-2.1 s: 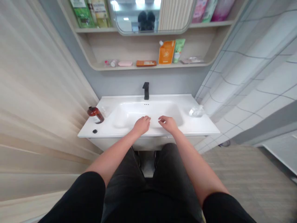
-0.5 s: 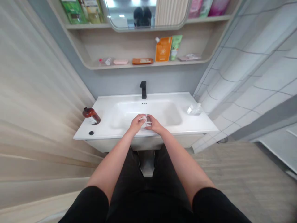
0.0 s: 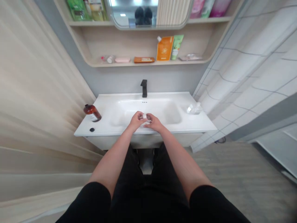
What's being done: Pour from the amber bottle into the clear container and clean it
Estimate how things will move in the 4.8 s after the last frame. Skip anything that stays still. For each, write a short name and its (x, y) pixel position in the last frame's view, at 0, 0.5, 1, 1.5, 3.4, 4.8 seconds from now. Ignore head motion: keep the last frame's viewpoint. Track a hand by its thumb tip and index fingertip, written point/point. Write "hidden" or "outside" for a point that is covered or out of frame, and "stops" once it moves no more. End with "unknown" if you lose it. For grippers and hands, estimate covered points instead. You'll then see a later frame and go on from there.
amber bottle: (93, 113) (93, 113) (93, 113) (93, 113) hidden (136, 114)
white pump head with tube: (144, 116) (145, 116) (144, 116) (134, 109) hidden (104, 125)
left hand: (148, 120)/(144, 116) (149, 122)/(145, 115) (148, 118)/(145, 115) (137, 110)/(134, 109) unknown

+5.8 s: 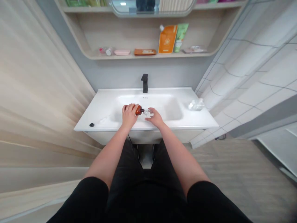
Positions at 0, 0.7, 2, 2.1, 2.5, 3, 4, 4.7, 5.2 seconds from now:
amber bottle: (134, 110) (133, 109) (133, 108) (133, 108) (133, 108) (133, 107) (134, 105) stops

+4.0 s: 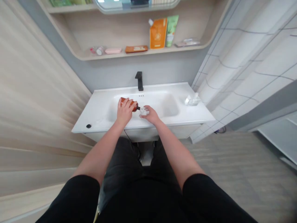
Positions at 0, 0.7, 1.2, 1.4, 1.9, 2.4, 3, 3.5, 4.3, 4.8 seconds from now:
amber bottle: (129, 104) (130, 103) (130, 102) (131, 101) (131, 100) (133, 98) (137, 92) (139, 92) (129, 101) (91, 104)
left hand: (132, 108)/(137, 103) (132, 108)/(138, 102) (132, 107)/(139, 102) (132, 107)/(139, 102) (133, 106)/(141, 102) (136, 104)/(143, 102) (141, 101)/(148, 101) (143, 103)/(149, 103) (132, 105)/(130, 96) (97, 105)/(87, 101)

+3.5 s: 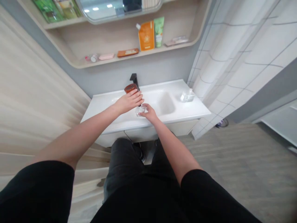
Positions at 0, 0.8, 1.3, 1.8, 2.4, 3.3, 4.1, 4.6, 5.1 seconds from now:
amber bottle: (133, 93) (125, 103) (91, 109) stops
white pump head with tube: (99, 124) (99, 124) (99, 124) (99, 124) (99, 124) (127, 105) (136, 108) (138, 109) (139, 110)
left hand: (138, 103)/(144, 103) (128, 107)/(125, 98) (96, 109)/(87, 106) (92, 117)/(87, 113) (101, 127)/(99, 125) (129, 108)/(130, 105) (138, 110)/(139, 106) (137, 110)/(141, 104) (136, 111)/(142, 106)

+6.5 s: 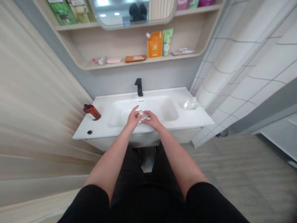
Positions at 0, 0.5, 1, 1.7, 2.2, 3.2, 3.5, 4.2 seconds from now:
amber bottle: (92, 112) (92, 112) (92, 112) (92, 112) (92, 112) (92, 112) (92, 112) (134, 135)
clear dispenser bottle: (144, 118) (142, 118) (177, 111) (193, 112) stops
white pump head with tube: (141, 113) (141, 115) (179, 107) (195, 106) stops
black bottle cap: (90, 132) (90, 132) (90, 132) (90, 132) (90, 132) (84, 104) (95, 110) (132, 130)
left hand: (144, 115)/(139, 106) (136, 119)/(132, 110) (132, 123)/(131, 124) (132, 123)/(130, 121) (104, 123)/(103, 119) (87, 105)/(85, 104) unknown
right hand: (140, 122)/(142, 114) (140, 122)/(143, 114) (171, 111)/(181, 109) (172, 112)/(174, 110) (149, 120)/(149, 119) (150, 117)/(150, 117) (150, 117)/(150, 118) (134, 147)/(138, 125)

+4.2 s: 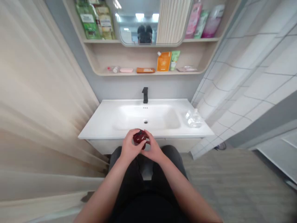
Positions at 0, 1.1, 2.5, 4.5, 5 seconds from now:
amber bottle: (140, 139) (151, 148) hidden hidden (165, 123)
clear dispenser bottle: (194, 122) (194, 122) (194, 122) (194, 121) (201, 128)
white pump head with tube: (197, 116) (197, 116) (197, 116) (197, 116) (205, 124)
black bottle cap: (141, 134) (147, 143) hidden hidden (165, 117)
left hand: (144, 140)/(139, 131) (150, 143)/(147, 135) unknown
right hand: (140, 150)/(144, 130) (149, 159)/(147, 135) (168, 126)/(167, 124) (189, 124)/(199, 123) (197, 130)/(206, 129)

